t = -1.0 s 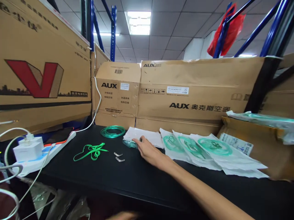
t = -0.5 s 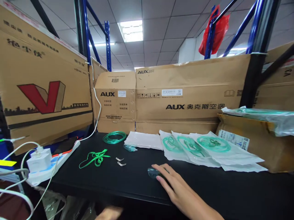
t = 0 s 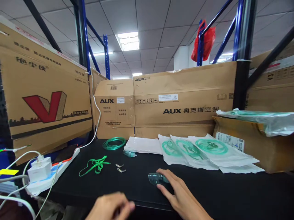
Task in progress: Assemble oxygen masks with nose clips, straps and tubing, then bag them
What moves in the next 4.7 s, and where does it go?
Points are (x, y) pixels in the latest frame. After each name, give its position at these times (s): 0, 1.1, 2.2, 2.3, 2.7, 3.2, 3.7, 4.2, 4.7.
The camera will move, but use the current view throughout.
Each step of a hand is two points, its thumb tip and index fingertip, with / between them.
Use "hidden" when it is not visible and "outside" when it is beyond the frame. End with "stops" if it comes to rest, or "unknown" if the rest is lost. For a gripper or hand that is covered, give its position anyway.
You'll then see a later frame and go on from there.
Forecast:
clear green oxygen mask: (157, 178) (159, 179) (161, 182) (161, 183) (163, 185) (161, 184) (159, 182) (160, 184) (160, 185)
metal nose clip: (121, 170) (147, 168) (154, 174) (155, 174) (161, 183) (162, 187) (160, 188) (158, 185) (159, 182)
left hand: (130, 199)/(127, 209) (149, 169)/(147, 161) (154, 175)/(151, 185) (155, 176)/(155, 183) (161, 189)/(164, 191) (160, 192)/(165, 193) (162, 192)/(160, 195) (161, 189)/(158, 193) (158, 183)/(158, 186)
right hand: (160, 187)/(157, 171) (160, 184)/(157, 176) (160, 192)/(157, 178) (159, 194)/(157, 175) (162, 181)/(163, 181) (166, 182)/(167, 186) (163, 182)/(164, 187) (162, 179)/(164, 183) (159, 188)/(159, 180)

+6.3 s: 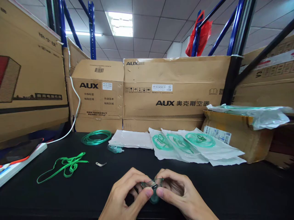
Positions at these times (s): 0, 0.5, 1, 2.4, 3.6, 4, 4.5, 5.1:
clear green oxygen mask: (154, 191) (153, 192) (154, 192) (157, 201) (156, 205) (154, 205) (154, 200) (155, 202)
metal nose clip: (153, 186) (154, 193) (154, 191) (156, 210) (156, 218) (154, 219) (155, 209) hidden
left hand: (150, 187)/(152, 188) (152, 195)/(151, 203) (152, 195)/(154, 194) (157, 209)/(156, 203) (157, 206)/(155, 218) (155, 205)/(154, 219) (156, 206)/(156, 196) (142, 193)/(152, 205)
right hand: (155, 190)/(156, 190) (157, 191)/(157, 197) (158, 190)/(159, 196) (156, 219)/(160, 213) (155, 210)/outside (152, 210)/outside (152, 218)/(159, 209) outside/(158, 218)

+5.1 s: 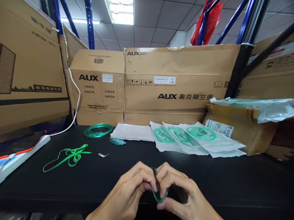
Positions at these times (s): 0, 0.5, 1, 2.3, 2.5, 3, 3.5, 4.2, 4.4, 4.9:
clear green oxygen mask: (158, 189) (156, 187) (157, 189) (156, 188) (156, 187) (153, 184) (152, 182) (153, 185) (155, 188) (159, 199)
left hand: (146, 182)/(156, 192) (143, 185)/(155, 195) (152, 187)/(158, 199) (163, 205)/(159, 193) (160, 197)/(159, 194) (146, 191)/(153, 194) (149, 189)/(154, 196) (152, 193)/(157, 196) (154, 197)/(157, 193) (160, 203)/(157, 209)
right hand: (152, 205)/(162, 203) (152, 202)/(158, 208) (152, 209)/(160, 207) (155, 198)/(156, 191) (156, 195)/(159, 193) (160, 187)/(155, 197) (159, 190)/(155, 197) (161, 188)/(157, 197) (163, 201)/(159, 199) (158, 219)/(159, 217)

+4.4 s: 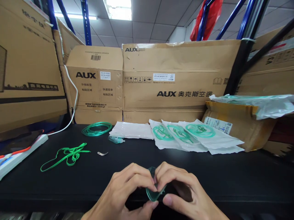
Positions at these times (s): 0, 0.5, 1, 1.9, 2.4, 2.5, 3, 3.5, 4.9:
clear green oxygen mask: (154, 186) (158, 197) (159, 199) hidden hidden hidden (160, 174) (177, 159) (175, 156)
green elastic strap: (63, 156) (63, 156) (63, 156) (63, 156) (63, 156) (66, 154) (84, 116) (145, 149) (142, 154)
left hand: (153, 195)/(156, 191) (159, 201)/(156, 206) (160, 201)/(160, 213) (144, 171)/(145, 170) (57, 160)/(51, 158) (55, 157)/(51, 163) (71, 98)/(72, 103) (129, 140)/(128, 145) (117, 140)/(118, 147)
right hand: (162, 198)/(158, 197) (157, 217)/(158, 215) (161, 206)/(159, 214) unknown

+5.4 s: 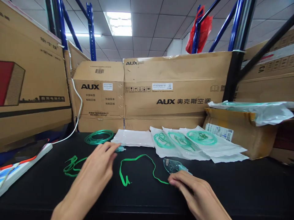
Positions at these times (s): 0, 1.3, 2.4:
clear green oxygen mask: (175, 166) (174, 164) (165, 173)
green elastic strap: (142, 156) (140, 160) (136, 160)
left hand: (117, 156)/(125, 148) (160, 180)/(167, 178) (160, 177)/(164, 181)
right hand: (172, 177)/(169, 187) (169, 165)/(166, 156) (166, 171)/(163, 164)

